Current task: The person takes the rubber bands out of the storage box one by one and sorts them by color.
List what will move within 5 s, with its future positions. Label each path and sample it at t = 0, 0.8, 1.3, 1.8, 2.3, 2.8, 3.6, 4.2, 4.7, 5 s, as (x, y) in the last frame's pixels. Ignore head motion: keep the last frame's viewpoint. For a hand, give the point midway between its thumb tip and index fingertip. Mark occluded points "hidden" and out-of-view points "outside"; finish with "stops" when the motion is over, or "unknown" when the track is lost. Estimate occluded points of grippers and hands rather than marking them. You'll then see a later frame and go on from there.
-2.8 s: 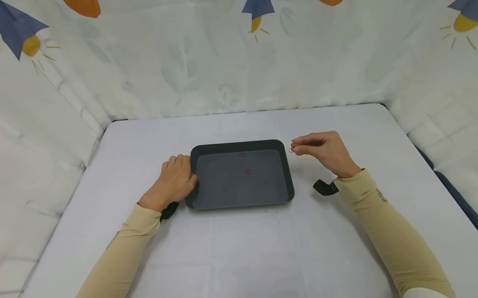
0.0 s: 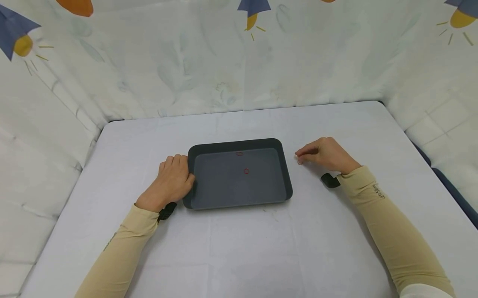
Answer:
right hand: (293, 158) (288, 145) (261, 145) (241, 155) (234, 168) (235, 172) (235, 173) (235, 173) (236, 171) (238, 170)

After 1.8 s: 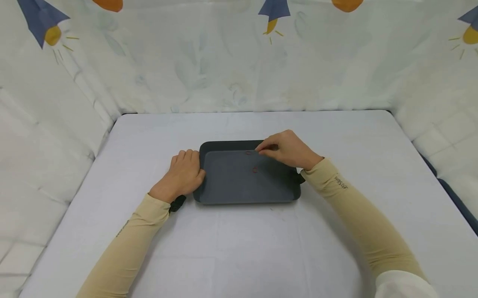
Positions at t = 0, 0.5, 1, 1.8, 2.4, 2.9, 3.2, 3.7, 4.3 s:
red rubber band: (255, 170) (255, 170) (255, 170) (253, 169) (253, 169) (254, 168) (255, 166) (259, 164) (265, 160)
right hand: (253, 154) (245, 166) (245, 170) (244, 171) (245, 171) (246, 169) (248, 168) (252, 167) (258, 163)

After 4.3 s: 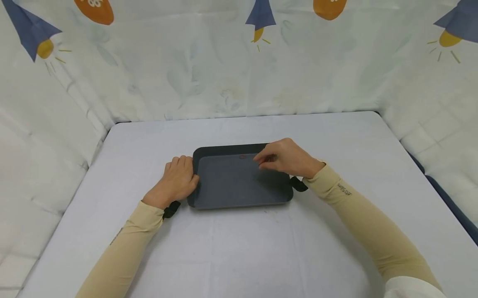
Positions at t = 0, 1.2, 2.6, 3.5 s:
red rubber band: (258, 164) (290, 153) (305, 162) (306, 166)
right hand: (250, 167) (284, 154) (300, 160) (299, 164)

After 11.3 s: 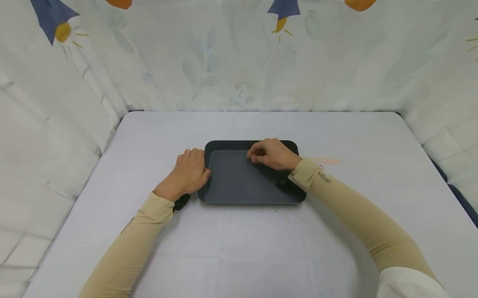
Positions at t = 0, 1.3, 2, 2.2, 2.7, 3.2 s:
red rubber band: (249, 158) (281, 145) (304, 147) (310, 148) (320, 156) (323, 161)
right hand: (243, 160) (275, 145) (300, 144) (306, 146) (316, 153) (319, 158)

